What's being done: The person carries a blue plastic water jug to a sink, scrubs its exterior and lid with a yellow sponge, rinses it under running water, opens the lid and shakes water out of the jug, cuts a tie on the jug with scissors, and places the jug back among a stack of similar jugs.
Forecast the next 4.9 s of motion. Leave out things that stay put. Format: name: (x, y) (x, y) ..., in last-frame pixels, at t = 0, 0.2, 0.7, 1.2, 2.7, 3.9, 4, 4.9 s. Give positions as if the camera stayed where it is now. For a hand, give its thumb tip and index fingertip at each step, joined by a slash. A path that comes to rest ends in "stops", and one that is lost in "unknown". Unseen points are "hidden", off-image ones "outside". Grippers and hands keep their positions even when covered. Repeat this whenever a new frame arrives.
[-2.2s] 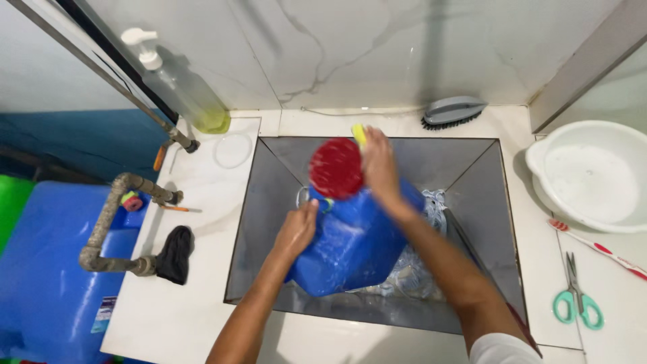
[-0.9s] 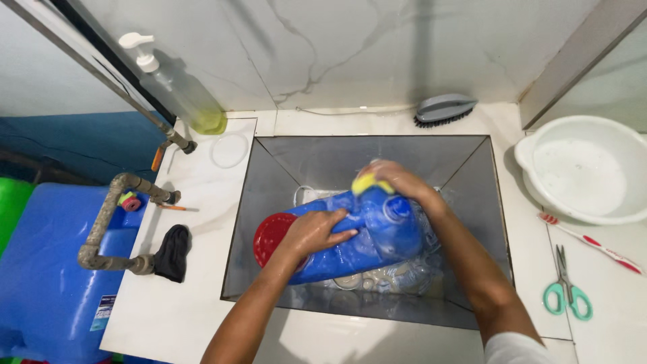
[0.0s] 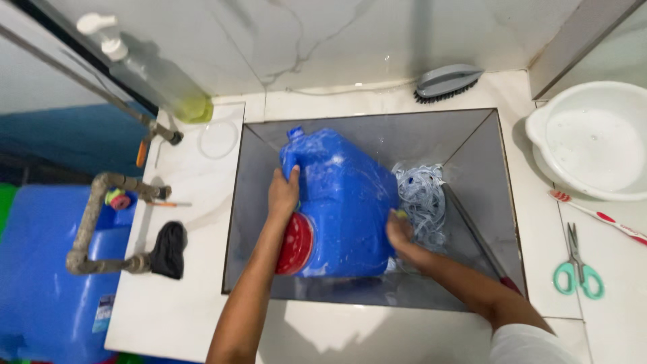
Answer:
blue plastic water jug with blue spout cap: (337, 207) (351, 211) (362, 234) (345, 259) (285, 259) (302, 228) (304, 226) (281, 239)
round red jug lid: (292, 243) (321, 247) (379, 226) (393, 185) (289, 187) (337, 178) (341, 176) (236, 187)
yellow sponge: (400, 215) (337, 173) (519, 136) (578, 150) stops
left hand: (298, 165)/(287, 170) (327, 172)/(312, 154) (334, 181)/(328, 176) (316, 216)/(312, 215) (273, 240)/(262, 230) (284, 185)/(278, 162) (287, 186)/(284, 162) (242, 220)/(242, 232)
right hand: (388, 195)/(388, 198) (344, 196)/(340, 181) (526, 182)/(527, 164) (353, 175)/(364, 143) (232, 155)/(236, 160) (243, 126)/(242, 135) (244, 126)/(242, 133) (256, 157)/(259, 165)

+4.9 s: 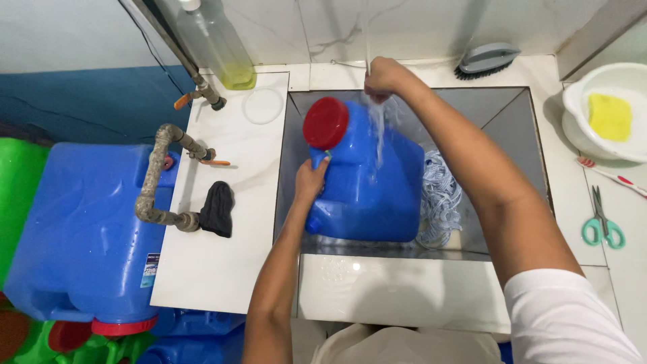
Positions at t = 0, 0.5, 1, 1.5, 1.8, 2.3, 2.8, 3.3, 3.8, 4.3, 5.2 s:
blue plastic water jug with blue spout cap: (364, 174) (385, 171) (399, 180) (429, 187) (438, 186) (427, 190) (401, 190) (384, 202) (375, 204) (373, 200) (379, 193)
round red jug lid: (326, 123) (380, 106) (436, 124) (484, 153) (495, 156) (480, 177) (434, 108) (343, 88) (350, 63) (336, 67) (470, 138)
left hand: (330, 154)/(324, 168) (359, 140)/(348, 131) (396, 159)/(389, 143) (434, 169)/(427, 158) (441, 169)/(435, 159) (422, 174)/(418, 162) (376, 175)/(381, 171) (363, 197)/(364, 188) (353, 200)/(353, 188) (346, 190)/(341, 177) (354, 166)/(337, 157)
right hand: (366, 85)/(367, 94) (352, 64)/(344, 69) (404, 141)/(408, 112) (454, 147)/(466, 131) (461, 161)/(472, 139) (492, 219)/(448, 174) (447, 91)/(416, 78) (334, 89)/(335, 67) (350, 107)/(350, 102) (350, 108)/(330, 100) (472, 159)/(483, 140)

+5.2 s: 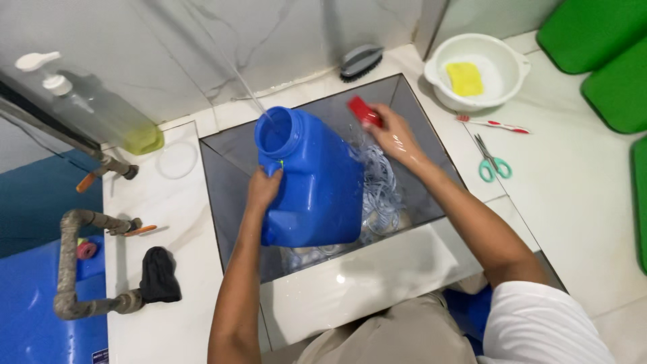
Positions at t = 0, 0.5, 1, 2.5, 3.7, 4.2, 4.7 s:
blue plastic water jug with blue spout cap: (311, 180) (309, 173) (297, 176) (291, 179) (103, 129) (113, 127) (126, 135)
round red jug lid: (364, 112) (491, 140) stops
left hand: (282, 164)/(266, 162) (284, 151)/(279, 162) (263, 158)/(265, 168) (242, 210)/(257, 205) (47, 310)/(80, 278) (26, 312)/(63, 277) (72, 295)/(94, 270)
right hand: (365, 125)/(368, 108) (379, 123)/(380, 113) (255, 101)/(256, 109) (254, 148)/(238, 112) outside unknown

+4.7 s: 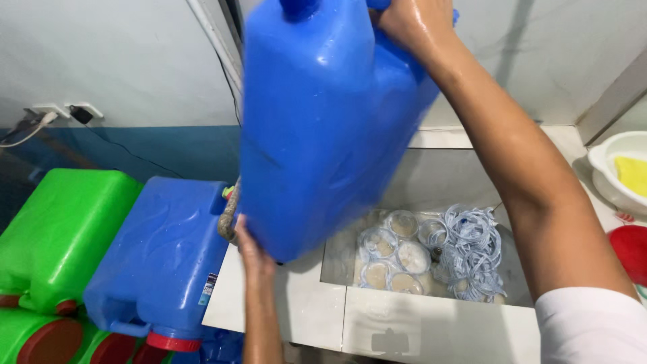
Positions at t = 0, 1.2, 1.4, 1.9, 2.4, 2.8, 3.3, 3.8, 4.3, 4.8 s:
blue plastic water jug with blue spout cap: (329, 121) (576, 168) (582, 165) (575, 165) (554, 165) (545, 162) (582, 143) (525, 181) (485, 223) (442, 226)
round red jug lid: (630, 254) (630, 254) (630, 254) (630, 254) (630, 254) (630, 254) (630, 254) (630, 254) (630, 254) (622, 225)
orange valve lever: hidden hidden (277, 186) (269, 193) (269, 186) (280, 200) stops
left hand: (238, 219)/(250, 210) (280, 162)/(279, 162) (280, 168)/(282, 164) (292, 169)/(277, 162) (297, 167)/(275, 159) (334, 198)/(311, 176) (345, 168)/(332, 164) (335, 145)/(315, 131) (476, 215)/(472, 205) (418, 226)/(416, 215)
right hand: (369, 15)/(387, 6) (499, 210)/(489, 201) (499, 207)/(490, 197) (499, 211)/(491, 198) (491, 212)/(485, 197) (489, 211)/(484, 194) (499, 198)/(495, 175) (621, 196)/(631, 171) (495, 213)/(504, 182) (604, 239)/(606, 231)

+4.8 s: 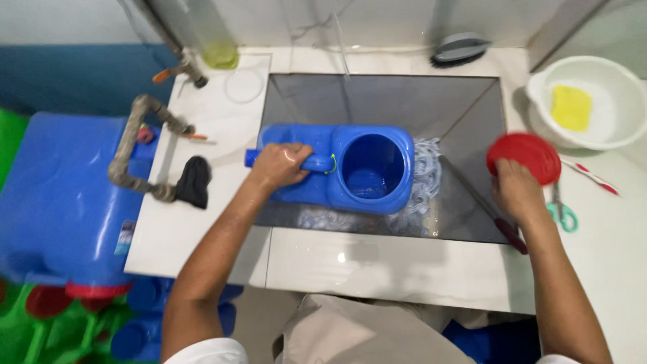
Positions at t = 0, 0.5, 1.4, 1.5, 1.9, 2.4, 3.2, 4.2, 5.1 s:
blue plastic water jug with blue spout cap: (334, 168) (316, 162) (356, 165) (364, 163) (400, 163) (400, 160) (238, 146) outside outside
round red jug lid: (524, 160) (363, 74) (417, 77) (449, 73) (457, 120) (459, 124) (106, 148) outside outside
left hand: (309, 167)/(306, 155) (272, 148)/(259, 150) (330, 156)/(324, 145) (344, 155)/(339, 143) (400, 148)/(396, 138) (402, 148)/(403, 143) (53, 296)/(32, 279) outside outside
right hand: (494, 176)/(498, 168) (361, 108)/(351, 101) (409, 54)/(417, 33) (456, 42)/(458, 31) (470, 90)/(470, 73) (434, 114)/(452, 90) (403, 100)/(382, 89) outside outside

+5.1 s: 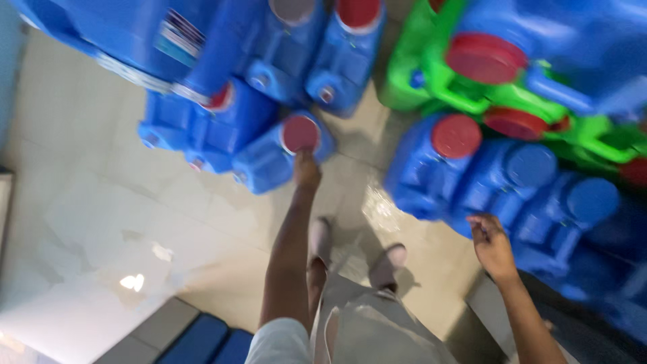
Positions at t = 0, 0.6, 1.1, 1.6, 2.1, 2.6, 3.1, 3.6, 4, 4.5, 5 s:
blue water jug with white-rimmed red lid: (282, 155) (294, 168) (345, 244) hidden outside outside outside outside outside outside outside
left hand: (313, 156)/(314, 141) (289, 178)/(285, 164) (358, 356)/(372, 318) unknown
right hand: (475, 225)/(470, 221) (384, 223)/(381, 211) outside outside outside outside outside outside outside outside outside

